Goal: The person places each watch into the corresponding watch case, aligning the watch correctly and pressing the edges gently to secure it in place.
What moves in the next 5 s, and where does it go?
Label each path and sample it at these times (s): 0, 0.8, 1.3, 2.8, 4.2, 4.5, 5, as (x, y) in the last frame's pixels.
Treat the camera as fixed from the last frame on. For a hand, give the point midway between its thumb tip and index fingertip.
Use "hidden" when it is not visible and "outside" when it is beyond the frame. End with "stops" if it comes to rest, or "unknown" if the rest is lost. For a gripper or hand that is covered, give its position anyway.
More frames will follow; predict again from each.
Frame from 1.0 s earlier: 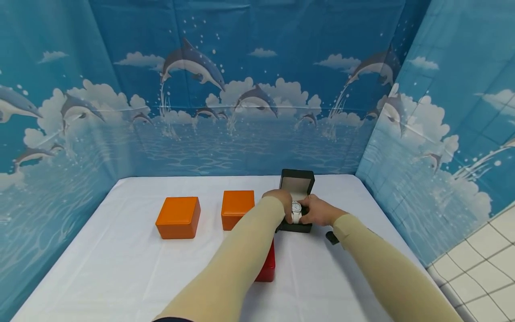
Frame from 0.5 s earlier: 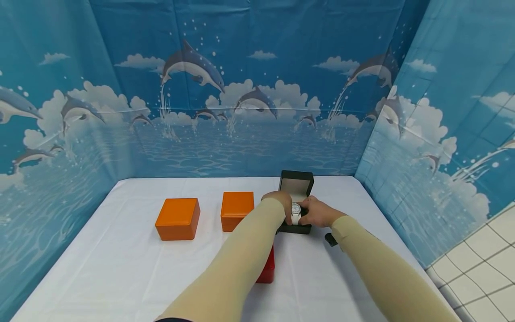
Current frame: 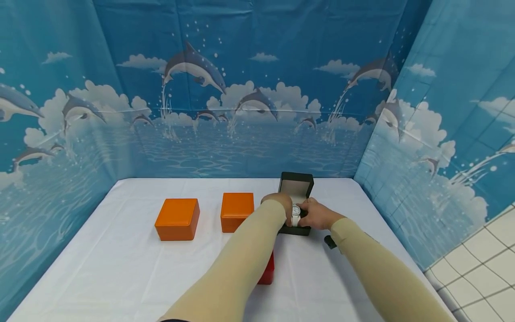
left hand: (295, 221) (296, 221) (296, 221) (291, 221) (290, 176) stops
right hand: (305, 215) (304, 214) (305, 212) (305, 212) (311, 173) stops

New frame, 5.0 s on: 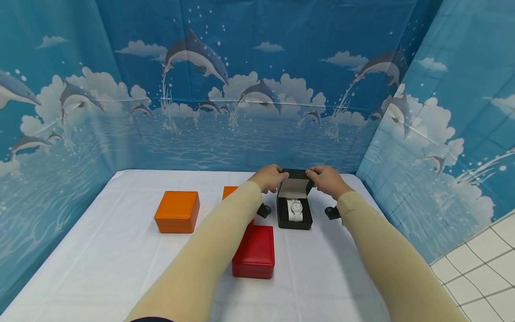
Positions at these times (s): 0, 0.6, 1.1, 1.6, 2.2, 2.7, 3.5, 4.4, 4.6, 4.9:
left hand: (293, 174) (294, 178) (294, 183) (295, 185) (295, 187) (295, 190) (295, 195) (293, 205) stops
right hand: (315, 171) (315, 176) (315, 181) (315, 184) (316, 187) (316, 191) (317, 195) (316, 207) stops

